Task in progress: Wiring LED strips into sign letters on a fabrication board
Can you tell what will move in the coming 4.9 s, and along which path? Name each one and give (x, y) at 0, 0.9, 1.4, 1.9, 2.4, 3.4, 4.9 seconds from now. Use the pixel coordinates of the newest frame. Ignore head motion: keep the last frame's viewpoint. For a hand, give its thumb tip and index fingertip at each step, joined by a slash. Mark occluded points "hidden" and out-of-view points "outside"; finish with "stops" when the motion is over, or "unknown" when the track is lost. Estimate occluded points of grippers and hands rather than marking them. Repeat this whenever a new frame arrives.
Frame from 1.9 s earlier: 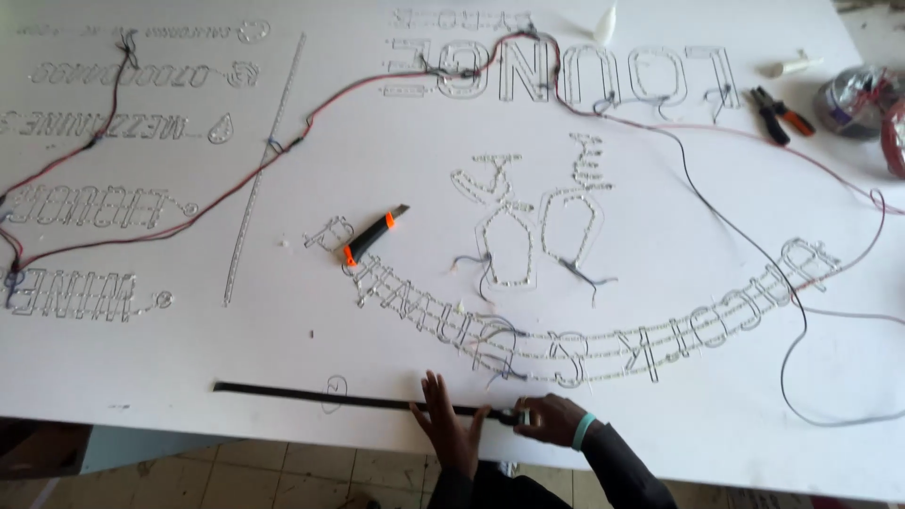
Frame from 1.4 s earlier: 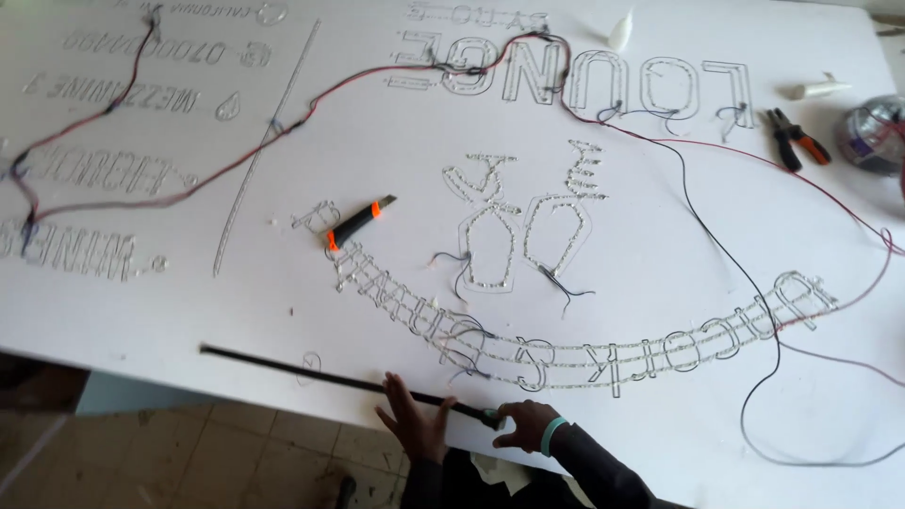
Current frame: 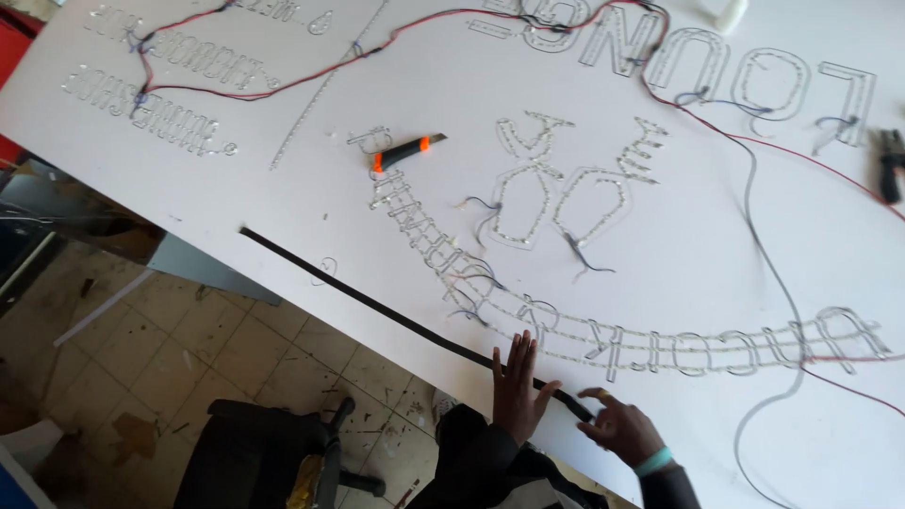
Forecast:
orange and black utility knife: (404, 151) (380, 171) (258, 273) (271, 286) (291, 298) (324, 312) (389, 350)
long black electrical tape strip: (417, 327) (387, 321) stops
left hand: (560, 380)/(535, 340) (244, 267)/(240, 296) (246, 282)/(256, 243) (238, 283)/(255, 246) (272, 284)/(276, 262) (295, 307)/(318, 276) (336, 324)/(370, 305)
right hand: (576, 424)/(577, 399) (399, 160)/(414, 162) (271, 284)/(287, 285) (280, 303)/(288, 306) (304, 316)/(306, 314) (332, 317)/(350, 319) (394, 353)/(407, 354)

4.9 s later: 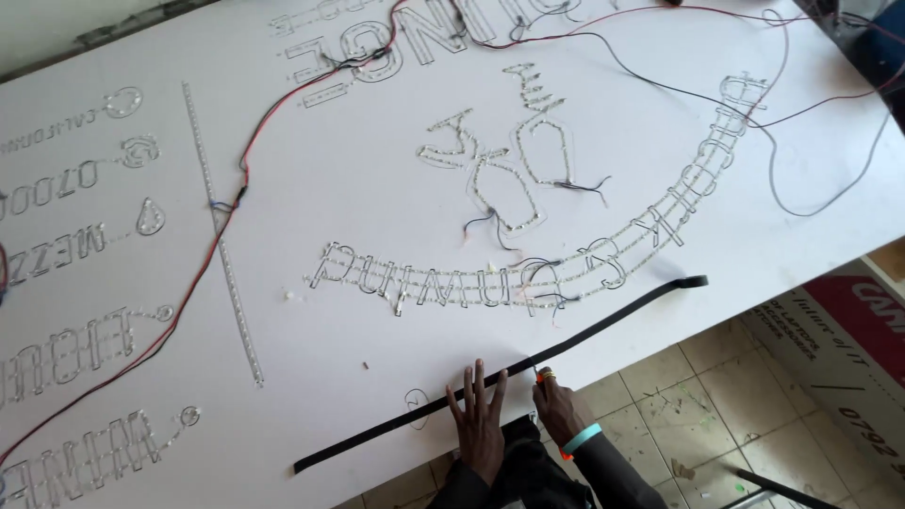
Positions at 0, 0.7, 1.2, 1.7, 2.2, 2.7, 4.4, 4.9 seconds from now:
orange and black utility knife: (544, 385) (584, 363) (611, 359) (623, 348) (657, 320) (677, 314) (431, 341) (431, 341)
left hand: (477, 419)/(504, 367) (524, 394)/(556, 344) (545, 395)/(562, 340) (585, 383)/(605, 325) (595, 379)/(608, 323) (587, 383)/(605, 325) unknown
right hand: (534, 387)/(539, 378) (574, 365)/(579, 354) (601, 364)/(604, 358) (617, 361)/(618, 348) (646, 322)/(649, 315) (666, 315)/(671, 313) (540, 397)/(535, 388) (661, 344)/(636, 351)

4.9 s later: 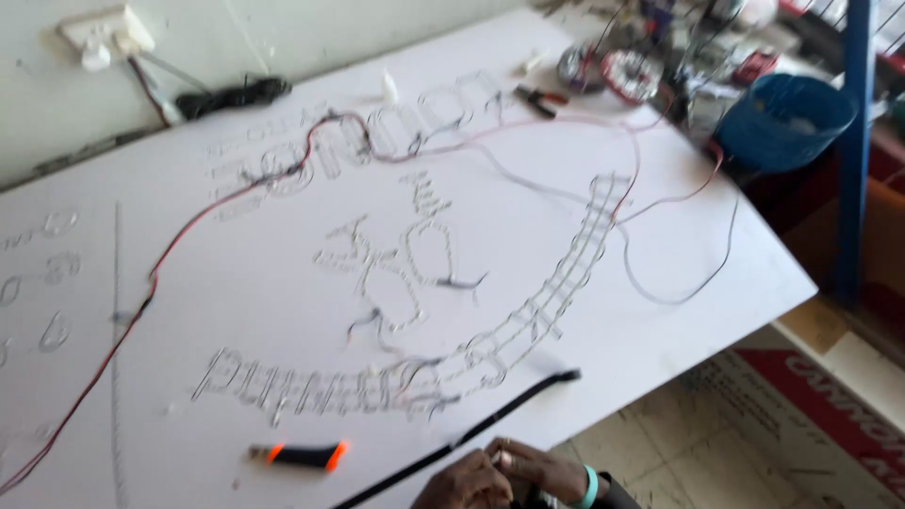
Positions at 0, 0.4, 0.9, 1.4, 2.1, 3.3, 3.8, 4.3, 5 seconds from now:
short black tape piece: hidden (554, 408) (517, 262) (426, 166) (419, 149) (418, 148) (419, 152) (422, 152) (428, 140)
red wire: (516, 124) (516, 124) (516, 124) (497, 126) (490, 111) (484, 122) (489, 126) (491, 128) (496, 133)
left hand: (505, 499)/(509, 494) (550, 407)/(550, 406) (472, 232)/(471, 231) (411, 161)/(410, 155) (413, 139)/(413, 140) (411, 143)/(408, 140) (409, 146)/(418, 143) (412, 143)/(418, 139) (422, 149)/(428, 140)
right hand: (501, 450)/(483, 459) (554, 407)/(549, 411) (523, 262)/(524, 267) (429, 169)/(426, 164) (422, 153)/(419, 138) (419, 146)/(418, 152) (417, 150)/(424, 162) (428, 153)/(418, 142) (426, 132)/(428, 134)

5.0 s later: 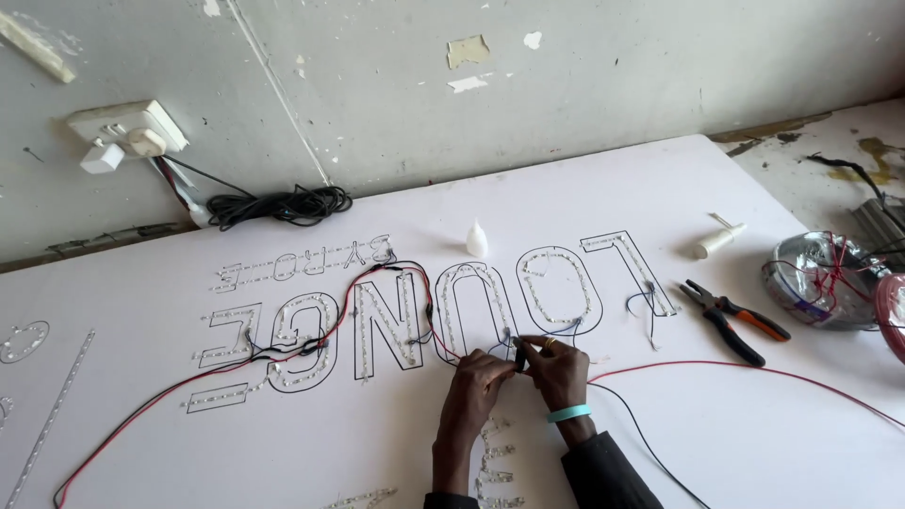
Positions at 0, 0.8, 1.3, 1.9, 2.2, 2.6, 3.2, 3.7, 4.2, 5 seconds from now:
short black tape piece: (520, 358) (507, 391) (517, 357) (506, 378) (500, 383) (518, 356) (508, 382) (516, 361) (509, 385) (513, 387)
red wire: (636, 366) (601, 376) (599, 381) (603, 371) (591, 373) (595, 391) (584, 382) (598, 389) (598, 377) (591, 386)
left hand: (506, 377)/(519, 363) (494, 380)/(509, 380) (510, 378)/(520, 364) (493, 381)/(507, 384) (493, 377)/(507, 383) (514, 375)/(521, 363) (502, 373)/(513, 378) (514, 378)/(520, 358) (499, 375)/(511, 380) (503, 381)/(519, 381)
right hand: (518, 341)/(522, 339) (512, 380)/(511, 367) (522, 350)/(526, 350) (517, 374)/(513, 364) (514, 377)/(512, 372) (522, 354)/(529, 368) (524, 378)/(518, 363) (522, 359)/(532, 373) (527, 383)/(513, 367) (531, 377)/(523, 364)

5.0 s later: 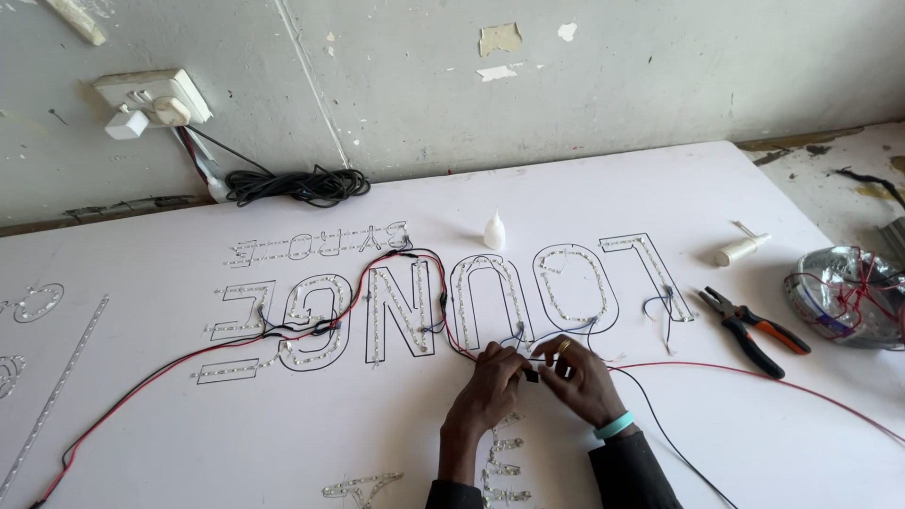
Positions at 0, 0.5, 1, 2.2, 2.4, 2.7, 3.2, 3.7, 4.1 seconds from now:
left hand: (514, 372)/(530, 373) (513, 370)/(530, 368) (517, 368)/(526, 369) outside outside outside outside outside outside
right hand: (543, 369)/(535, 356) (532, 366)/(535, 372) (529, 365)/(533, 382) outside outside outside outside outside outside

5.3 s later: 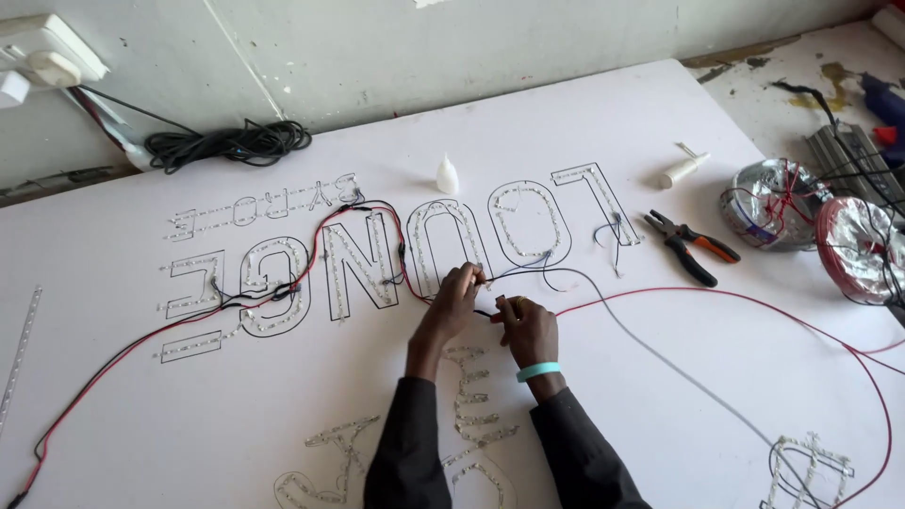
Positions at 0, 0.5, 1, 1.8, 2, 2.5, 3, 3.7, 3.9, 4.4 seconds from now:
short black tape piece: (502, 303) (486, 287) (485, 292) (493, 286) (489, 284) (497, 275) (477, 276) (484, 279) stops
thin black wire: (658, 353) (644, 354) (642, 355) (629, 335) (623, 338) (620, 355) (627, 343) stops
left hand: (473, 279)/(484, 281) (471, 288)/(483, 271) (473, 286)/(485, 288) (476, 280)/(487, 283) (475, 289)/(481, 273) (486, 299)/(488, 289) (472, 280)/(477, 280) (472, 288)/(486, 278) (469, 292)/(482, 279) (485, 283)/(477, 290)
right hand: (495, 294)/(494, 310) (485, 285)/(493, 302) (485, 286)/(491, 305) (492, 281)/(486, 279) (493, 278)/(492, 275) (500, 271)/(501, 273) (483, 283)/(491, 292) (483, 282)/(494, 302) (481, 285)/(494, 303) (493, 283)/(495, 286)

